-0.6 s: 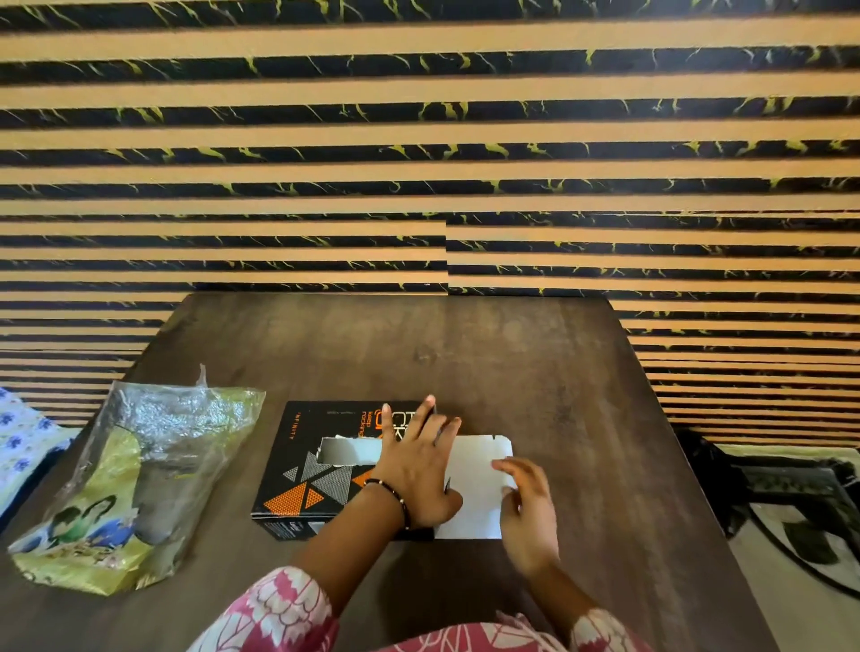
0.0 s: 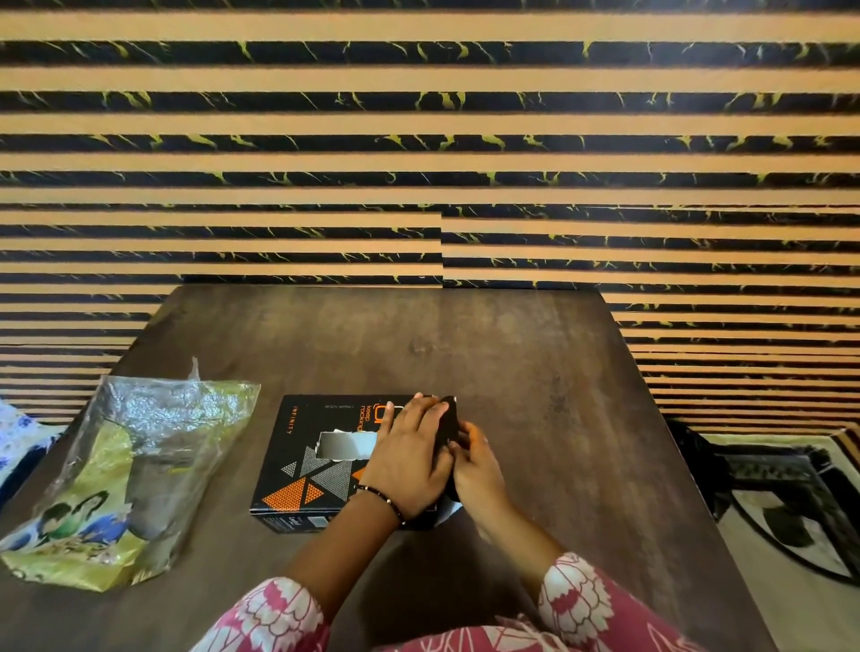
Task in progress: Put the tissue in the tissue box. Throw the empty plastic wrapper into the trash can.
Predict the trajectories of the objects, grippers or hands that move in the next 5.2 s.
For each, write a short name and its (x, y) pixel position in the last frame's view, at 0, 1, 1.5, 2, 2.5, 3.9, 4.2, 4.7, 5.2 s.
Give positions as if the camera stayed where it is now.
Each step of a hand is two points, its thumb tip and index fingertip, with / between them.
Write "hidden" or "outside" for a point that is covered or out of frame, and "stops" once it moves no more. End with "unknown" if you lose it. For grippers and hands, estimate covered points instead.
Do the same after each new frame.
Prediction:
black and orange tissue box: (352, 461) (342, 462) (362, 445) (388, 348) (401, 294) stops
clear and yellow plastic wrapper: (134, 479) (134, 479) (134, 479) (134, 479) (134, 479) (346, 426) (357, 418) (390, 431) (394, 445)
left hand: (447, 442)/(446, 395) (408, 421)/(407, 387) (341, 430)/(344, 396) (374, 328)/(374, 302) (391, 277)/(388, 256) (355, 487)/(366, 439) (279, 463)/(240, 426) (351, 480)/(363, 477) (359, 493)/(341, 427)
right hand: (448, 444)/(447, 417) (424, 456)/(437, 416) (381, 439)/(408, 396) (406, 333)/(424, 306) (421, 276)/(432, 255) (419, 472)/(419, 461) (410, 471)/(428, 432) (351, 506)/(366, 453) (349, 506)/(339, 479)

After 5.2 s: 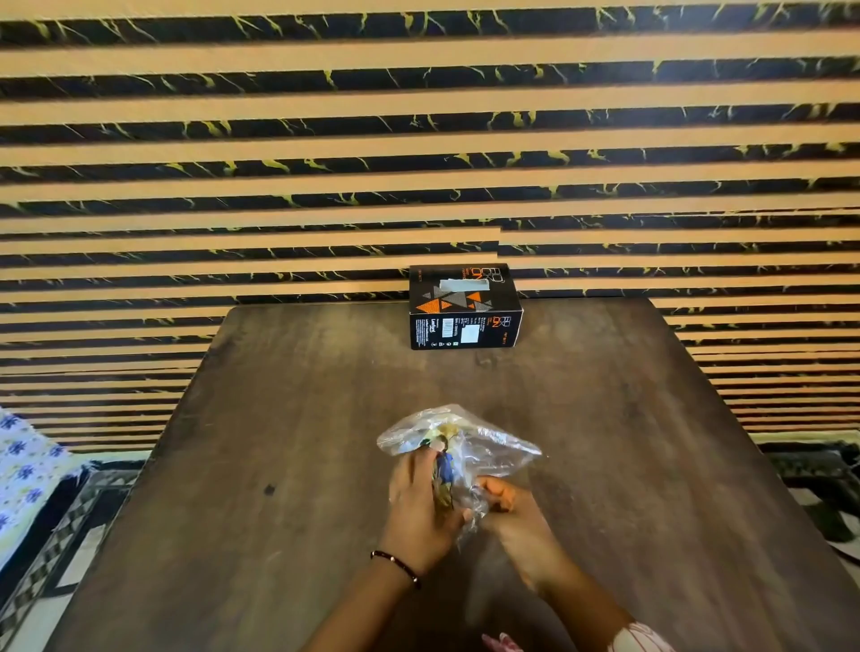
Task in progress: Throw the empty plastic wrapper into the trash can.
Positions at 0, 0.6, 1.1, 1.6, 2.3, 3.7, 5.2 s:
clear and yellow plastic wrapper: (457, 457) (473, 468) (488, 502) (600, 559) outside outside (715, 450)
left hand: (469, 507)/(440, 441) (460, 497)/(459, 502) (512, 528)/(487, 459) (593, 562)/(599, 552) outside outside (743, 482)/(709, 467)
right hand: (463, 520)/(452, 493) (479, 499)/(486, 428) (497, 536)/(492, 490) (631, 614)/(625, 529) outside outside (735, 467)/(723, 466)

